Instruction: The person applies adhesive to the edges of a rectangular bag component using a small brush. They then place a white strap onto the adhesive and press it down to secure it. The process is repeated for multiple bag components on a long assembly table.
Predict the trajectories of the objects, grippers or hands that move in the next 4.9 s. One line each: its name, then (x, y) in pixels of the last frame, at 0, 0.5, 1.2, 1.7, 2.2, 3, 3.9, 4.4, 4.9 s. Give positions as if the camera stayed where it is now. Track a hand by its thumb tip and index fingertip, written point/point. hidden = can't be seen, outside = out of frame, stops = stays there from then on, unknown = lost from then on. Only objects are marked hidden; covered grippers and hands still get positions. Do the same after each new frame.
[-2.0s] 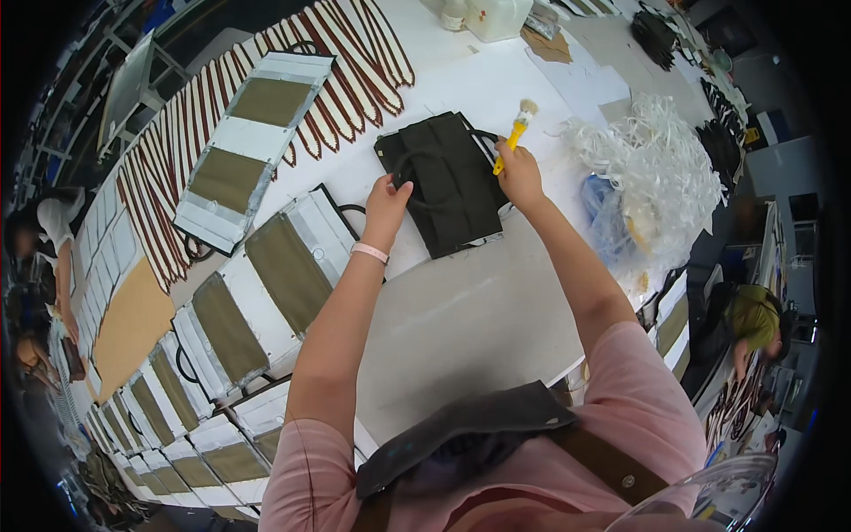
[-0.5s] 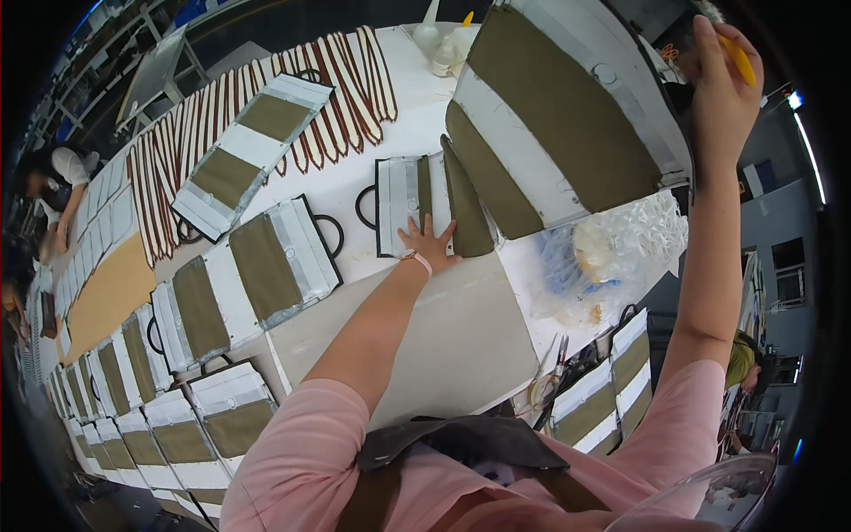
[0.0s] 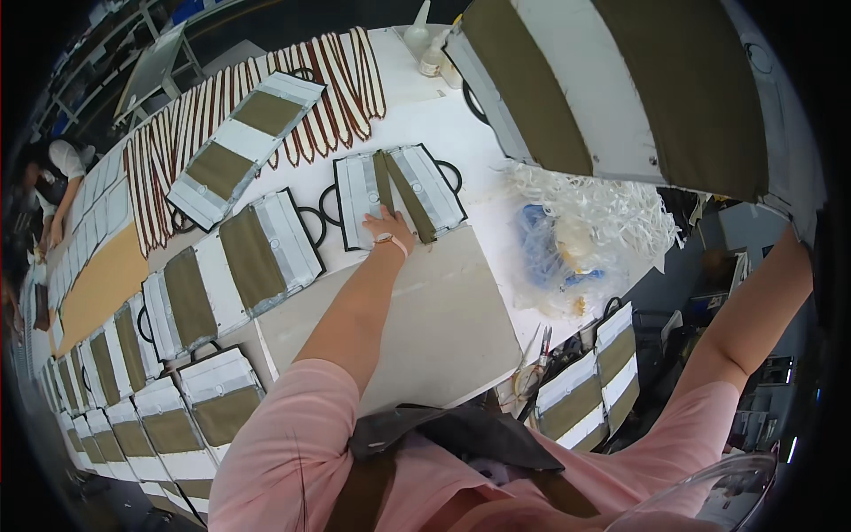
yellow-handled glue brush: hidden hidden (548, 307) (555, 292) (594, 290) (586, 261) (571, 259) hidden hidden
olive and white bag panel with black handles: (489, 174) (463, 220) (398, 358) (405, 353) stops
left hand: (409, 237)/(393, 211) (368, 309)/(386, 303) (280, 395)/(283, 395) (282, 389)/(285, 387) (276, 394)/(280, 392) (277, 397)/(263, 389) (313, 388)/(302, 372) (332, 391)/(318, 372) (336, 391)/(320, 370)

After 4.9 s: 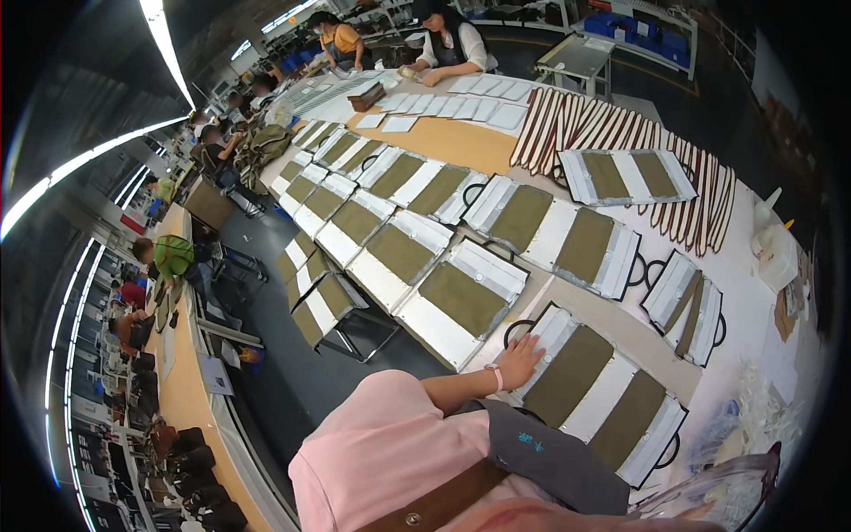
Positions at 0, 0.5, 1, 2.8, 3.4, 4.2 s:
yellow-handled glue brush: hidden hidden (714, 494) (588, 334) (572, 337) (612, 367)
left hand: (533, 371)/(544, 349) (539, 348)/(549, 328) (546, 308)/(553, 305) (552, 306)/(553, 304) (552, 372)/(565, 350) (550, 372)/(562, 352)
right hand: (717, 488)/(720, 487) (716, 492)/(720, 489) (706, 505)/(715, 498) (576, 326)/(580, 329) (569, 342)/(570, 334) (609, 368)/(611, 363)

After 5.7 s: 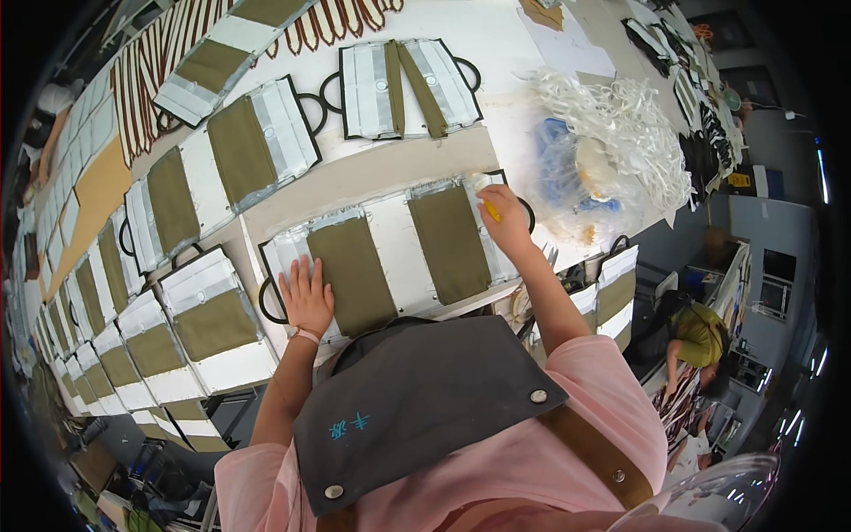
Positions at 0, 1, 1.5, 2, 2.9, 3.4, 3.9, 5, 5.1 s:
yellow-handled glue brush: (487, 202) (484, 197) (460, 197) (341, 236) (508, 220) (490, 222) (488, 223) (488, 192) (454, 193)
olive and white bag panel with black handles: (399, 255) (399, 255) (399, 255) (399, 255) (394, 255) (418, 257) (424, 255) (404, 262) (400, 266)
left hand: (327, 287)/(316, 260) (327, 286)/(317, 259) (327, 285)/(319, 258) (333, 277)/(320, 250) (400, 189)/(398, 186) (472, 175)/(472, 173) (466, 169)/(460, 169) (294, 305)/(302, 317) (292, 316)/(296, 319)
right hand: (481, 207)/(479, 200) (497, 224)/(480, 215) (469, 217)/(453, 206) (336, 240)/(323, 235) (525, 207)/(514, 213) (503, 206)/(491, 215) (499, 207)/(489, 217) (478, 191)/(480, 186) (445, 194)/(447, 188)

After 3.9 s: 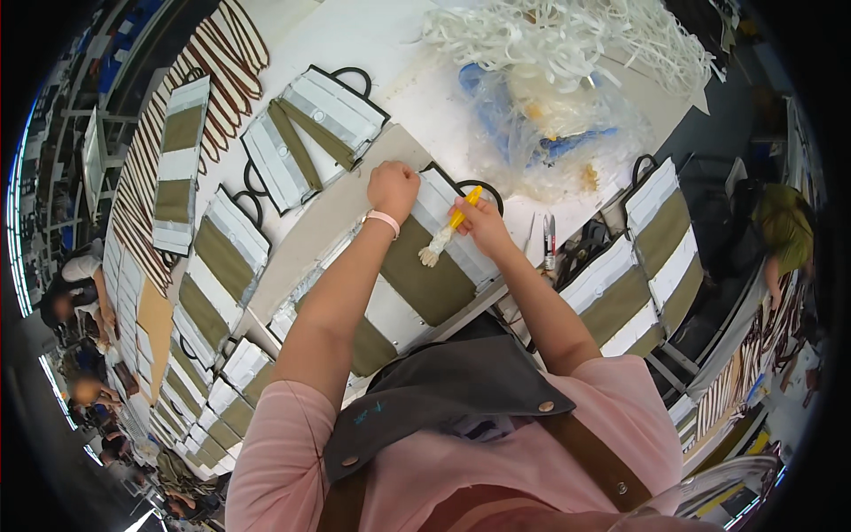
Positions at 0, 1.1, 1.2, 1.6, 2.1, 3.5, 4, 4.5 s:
yellow-handled glue brush: (453, 222) (419, 201) (375, 227) (285, 306) (280, 333) hidden (533, 179) (532, 179)
olive and white bag panel with black handles: (386, 293) (366, 308) (360, 316) (346, 328) (346, 328) (222, 330) (384, 293) (385, 290)
left hand: (411, 173)/(407, 175) (317, 358)/(331, 364) (320, 367)/(327, 367) (331, 381)/(339, 380) (333, 407)/(339, 403) (245, 369)/(251, 350) (290, 354)/(288, 346) (290, 351)/(285, 340)
right hand: (458, 198)/(453, 214) (408, 206)/(409, 198) (367, 233)/(369, 225) (285, 315)/(286, 307) (302, 344)/(287, 345) unknown

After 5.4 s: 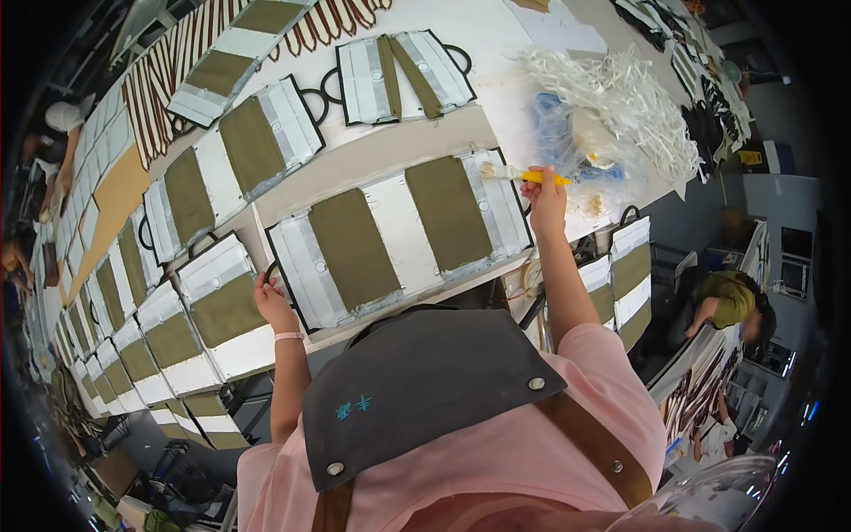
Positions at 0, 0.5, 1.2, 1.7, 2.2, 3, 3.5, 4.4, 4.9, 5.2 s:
yellow-handled glue brush: (527, 176) (496, 163) (497, 166) (413, 161) (291, 214) (294, 234) (322, 210) (368, 197) (396, 192) (400, 188)
left hand: (266, 283)/(264, 272) (336, 268)/(325, 242) (337, 266)/(325, 241) (351, 287)/(325, 242) (358, 281)/(329, 239) stops
right hand: (548, 167)/(530, 168) (490, 164)/(492, 160) (498, 173)/(496, 165) (409, 163)/(414, 162) (288, 220)/(288, 214) (296, 240)/(292, 234) (328, 217)/(319, 213) (365, 206)/(359, 205) (398, 199)/(383, 194) (402, 196)/(394, 195)

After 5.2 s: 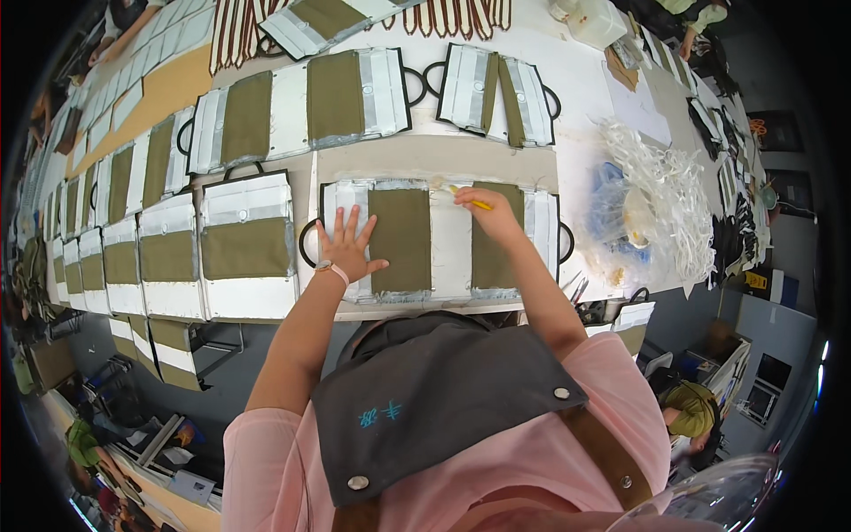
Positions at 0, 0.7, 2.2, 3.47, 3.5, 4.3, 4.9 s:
yellow-handled glue brush: (465, 197) (487, 191) (531, 198) (560, 195) (560, 194) (515, 185) (620, 267)
right hand: (464, 204)/(457, 201) (492, 194)/(488, 190) (530, 196)/(525, 193) (559, 194)/(560, 187) (560, 194)/(562, 188) (511, 188)/(511, 183) (636, 271)/(630, 272)

